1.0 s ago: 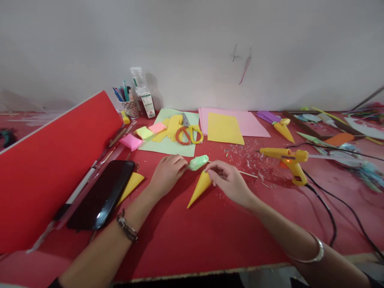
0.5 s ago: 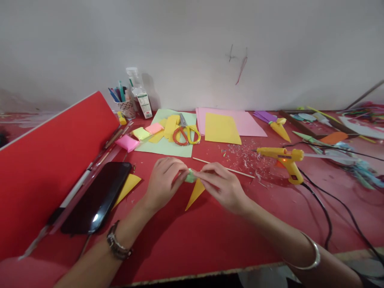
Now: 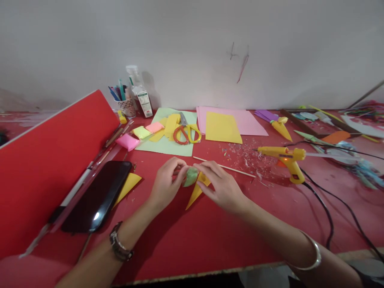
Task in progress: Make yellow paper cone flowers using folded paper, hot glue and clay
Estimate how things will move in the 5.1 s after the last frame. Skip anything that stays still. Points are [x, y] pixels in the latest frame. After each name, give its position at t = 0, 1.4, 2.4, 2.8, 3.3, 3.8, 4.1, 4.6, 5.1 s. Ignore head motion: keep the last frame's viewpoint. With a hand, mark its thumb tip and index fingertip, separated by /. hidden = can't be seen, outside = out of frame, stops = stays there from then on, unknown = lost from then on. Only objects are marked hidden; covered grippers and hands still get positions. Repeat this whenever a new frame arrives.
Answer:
green clay in clear plastic packet: [191, 176] [194, 188] [181, 171] [171, 164] [166, 166] stops
yellow paper cone flower with green clay dots: [197, 190] [197, 190] [197, 190] [197, 190] [197, 190] [203, 177] [201, 165] [195, 161] [197, 162]
left hand: [187, 167]/[186, 173] [194, 178]/[194, 179] [180, 169]/[178, 168] [171, 169]/[167, 157] [197, 178]/[194, 171] [196, 186]/[194, 183] [192, 179]/[188, 178] [191, 175]/[186, 177] [191, 175]/[188, 177]
right hand: [198, 180]/[191, 168] [199, 179]/[198, 183] [213, 164]/[214, 166] [210, 165]/[207, 165] [210, 167]/[209, 165] [213, 159]/[213, 165] [223, 155]/[224, 157] [221, 158]/[216, 153] [220, 157]/[218, 159]

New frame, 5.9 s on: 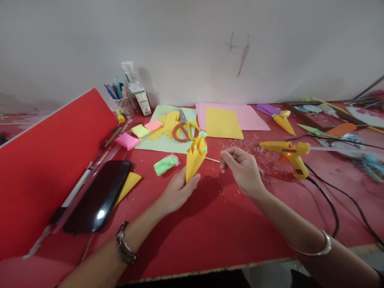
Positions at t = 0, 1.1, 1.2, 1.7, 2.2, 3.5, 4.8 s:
yellow paper cone flower with green clay dots: [195, 158] [200, 169] [200, 170] [194, 165] [194, 165] [198, 168] [195, 169]
left hand: [199, 174]/[193, 184] [204, 184]/[206, 177] [206, 187]/[205, 179] [200, 175]/[194, 179] [200, 174]/[194, 174] [200, 177]/[192, 175] [196, 177]/[184, 172]
right hand: [221, 151]/[222, 162] [207, 171]/[201, 163] [206, 172]/[202, 164] [210, 165]/[211, 164] [216, 164]/[212, 161] [208, 174]/[204, 175] [221, 162]/[217, 165]

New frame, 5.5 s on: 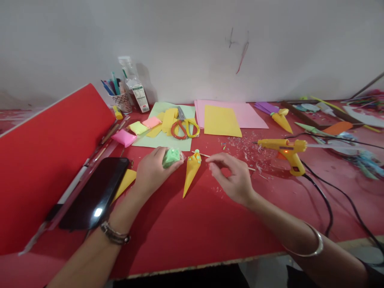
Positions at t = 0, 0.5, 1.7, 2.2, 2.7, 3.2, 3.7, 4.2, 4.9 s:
green clay in clear plastic packet: [172, 157] [187, 171] [187, 171] [184, 169] [173, 162] [173, 157] stops
small pinch of green clay: hidden hidden [208, 160] [204, 163] [203, 166] [197, 174] hidden hidden hidden
left hand: [181, 161]/[169, 157] [200, 181]/[186, 167] [197, 177]/[183, 169] [194, 174]/[181, 167] [179, 163]/[168, 161] [199, 175]/[191, 179] [191, 166]/[192, 171] [192, 168]/[187, 175] [193, 170]/[190, 182]
right hand: [211, 165]/[205, 164] [202, 175]/[195, 171] [215, 157]/[214, 158] [207, 164]/[198, 158] [205, 165]/[203, 162] [200, 176]/[196, 171] [202, 167]/[198, 168] [200, 171]/[200, 167] [199, 172]/[198, 174]

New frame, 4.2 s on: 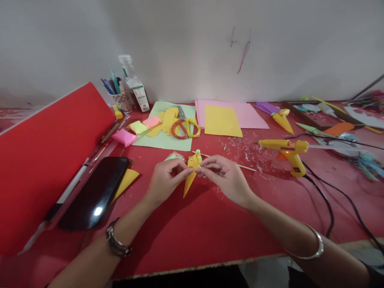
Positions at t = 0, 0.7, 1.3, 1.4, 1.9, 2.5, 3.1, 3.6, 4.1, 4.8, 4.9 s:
left hand: [193, 168]/[188, 176] [194, 170]/[190, 182] [188, 161]/[181, 173] [183, 155]/[174, 174] [182, 156]/[179, 175] [183, 157]/[190, 161] [185, 159]/[182, 164] [178, 154]/[173, 171] [187, 162]/[183, 168] [182, 156]/[186, 163] [182, 157]/[183, 167]
right hand: [200, 171]/[201, 167] [200, 173]/[198, 174] [203, 165]/[206, 170] [203, 165]/[207, 171] [203, 163]/[202, 168] [208, 158]/[204, 159] [209, 157]/[208, 159] [208, 160]/[204, 158] [208, 159]/[205, 160] [213, 153]/[207, 159] [213, 152]/[210, 164]

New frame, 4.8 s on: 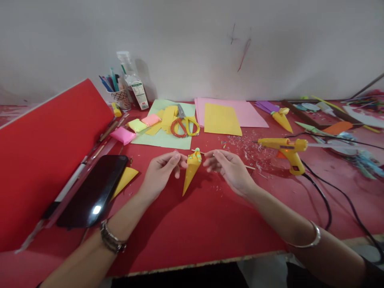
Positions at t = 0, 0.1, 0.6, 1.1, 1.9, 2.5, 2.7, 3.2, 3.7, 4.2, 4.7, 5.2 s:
yellow paper cone flower with green clay dots: [191, 169] [191, 169] [191, 169] [198, 167] [198, 156] [201, 156] [196, 162] [193, 164] stops
left hand: [181, 155]/[185, 161] [181, 155]/[183, 166] [181, 159]/[187, 158] [197, 179]/[186, 168] [193, 167]/[186, 174] [200, 174]/[196, 175] [200, 175]/[197, 174] [206, 173]/[203, 178] [202, 175]/[203, 175] [203, 177]/[203, 178] [203, 177]/[201, 180] [205, 175]/[205, 175]
right hand: [212, 151]/[207, 157] [212, 151]/[210, 162] [210, 157]/[206, 155] [210, 155]/[207, 155] [222, 146]/[224, 147] [217, 156]/[217, 156] [211, 164]/[211, 164] [206, 171]/[204, 171] [203, 171]/[201, 174] [203, 174]/[199, 176] [204, 173]/[200, 176] [210, 169]/[204, 168]

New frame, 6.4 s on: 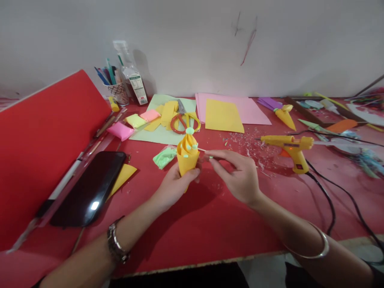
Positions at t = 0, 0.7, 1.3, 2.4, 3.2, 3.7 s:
yellow paper cone flower with green clay dots: [187, 155] [196, 163] [194, 161] [197, 164] hidden [336, 122]
left hand: [200, 170]/[201, 165] [202, 179]/[200, 180] [204, 177]/[199, 181] [199, 176]/[203, 165] [193, 171]/[199, 170] [194, 173]/[199, 174]
right hand: [212, 160]/[205, 155] [211, 165]/[212, 167] [211, 166]/[209, 168] [196, 174]/[193, 161] unknown

